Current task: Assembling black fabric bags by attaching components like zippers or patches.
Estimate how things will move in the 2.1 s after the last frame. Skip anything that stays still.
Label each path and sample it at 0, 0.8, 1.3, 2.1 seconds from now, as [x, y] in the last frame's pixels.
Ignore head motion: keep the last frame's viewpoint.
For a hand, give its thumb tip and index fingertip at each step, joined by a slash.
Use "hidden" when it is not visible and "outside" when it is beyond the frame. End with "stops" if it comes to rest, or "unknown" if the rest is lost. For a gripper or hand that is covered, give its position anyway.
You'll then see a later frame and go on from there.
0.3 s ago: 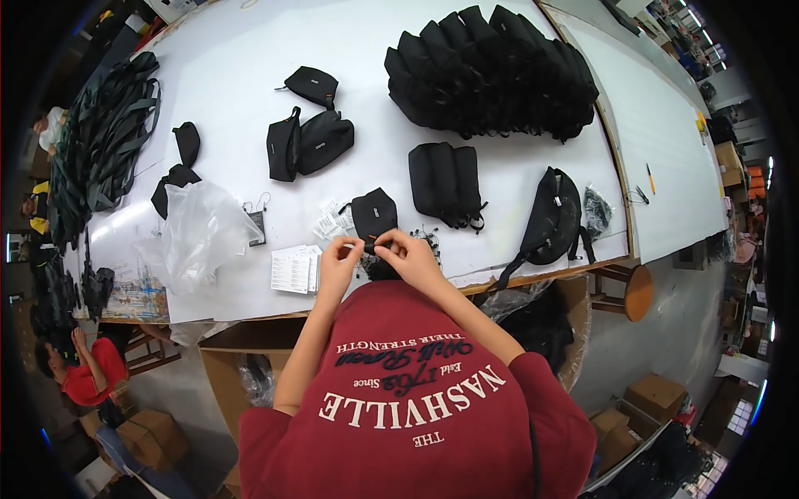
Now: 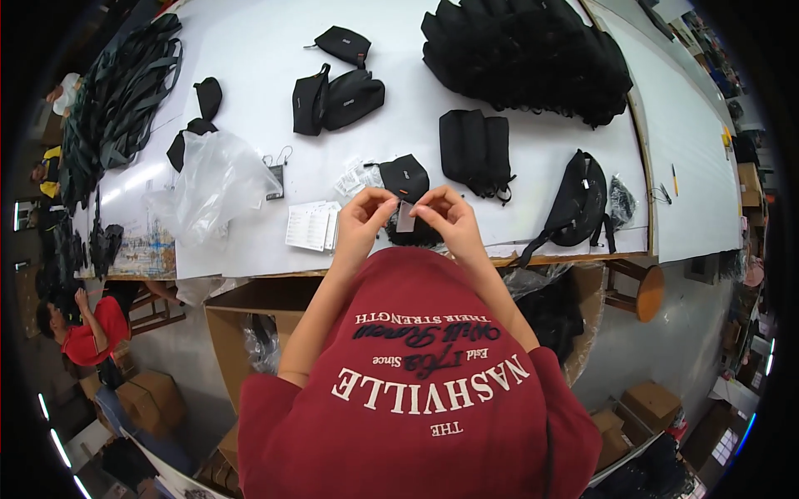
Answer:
small hang tag with string: [406, 216] [407, 237] [411, 238] [442, 254]
small black zippered pouch: [404, 177] [404, 177] [404, 177] [408, 218]
left hand: [389, 203]/[391, 200] [400, 218]/[400, 218] [402, 221]/[400, 223] [424, 259]/[430, 240]

